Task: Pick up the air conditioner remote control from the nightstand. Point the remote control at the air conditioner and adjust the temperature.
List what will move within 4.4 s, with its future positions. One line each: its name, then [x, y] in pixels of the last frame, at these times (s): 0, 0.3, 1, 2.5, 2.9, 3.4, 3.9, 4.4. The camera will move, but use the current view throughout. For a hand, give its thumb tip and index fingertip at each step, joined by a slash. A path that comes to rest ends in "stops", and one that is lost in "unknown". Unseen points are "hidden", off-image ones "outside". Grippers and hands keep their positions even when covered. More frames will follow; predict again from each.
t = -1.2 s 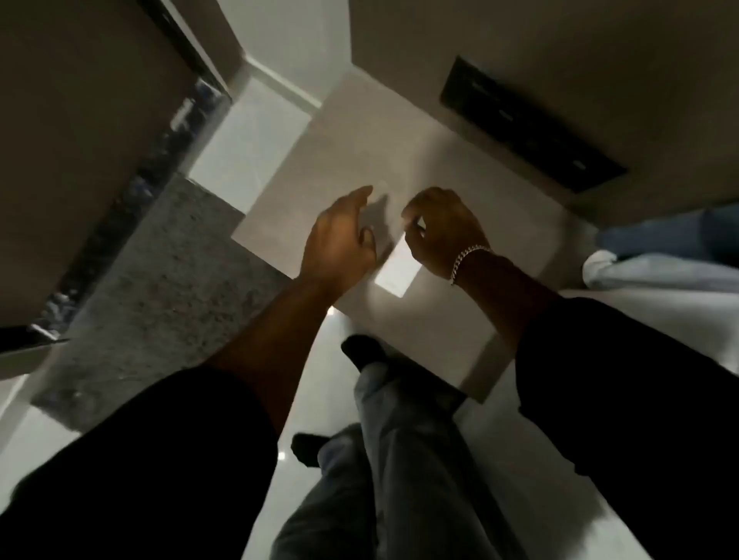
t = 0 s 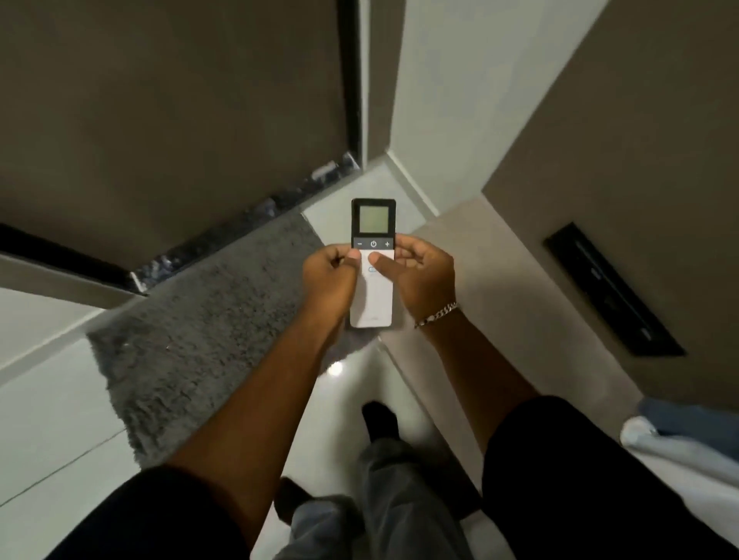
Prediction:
white and black AC remote control: [373, 263] [61, 72] hidden hidden hidden hidden hidden hidden
left hand: [352, 252]/[363, 255] outside unknown
right hand: [375, 258]/[386, 245] [3, 20]/outside unknown

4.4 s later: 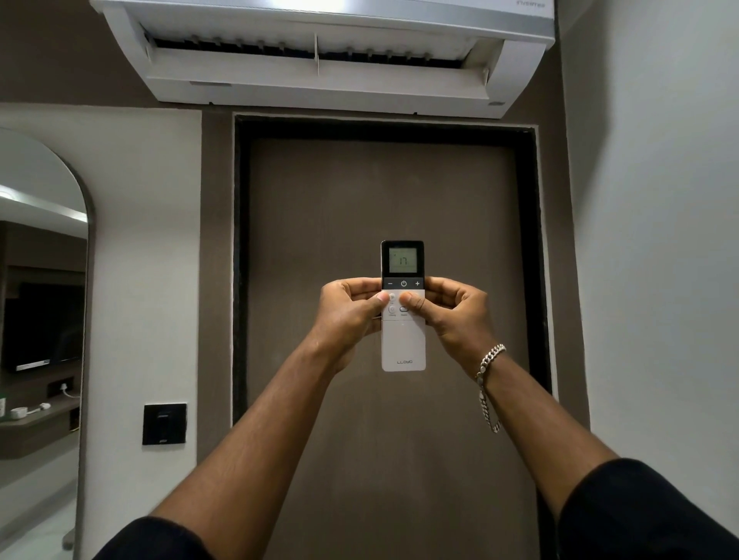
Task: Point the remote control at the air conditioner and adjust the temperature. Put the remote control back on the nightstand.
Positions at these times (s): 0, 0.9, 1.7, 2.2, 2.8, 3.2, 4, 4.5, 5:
white and black AC remote control: [403, 306] [397, 308] [393, 307] [400, 303] [406, 306] [411, 315] outside outside outside
left hand: [389, 292]/[393, 284] [383, 285]/[384, 287] [379, 285]/[378, 283] [385, 283]/[384, 279] [393, 287]/[392, 282] [398, 296]/[399, 293] outside outside outside
right hand: [404, 299]/[413, 280] [409, 287]/[410, 284] [406, 286]/[408, 282] [414, 281]/[414, 278] [421, 285]/[421, 283] [424, 295]/[424, 293] outside outside outside

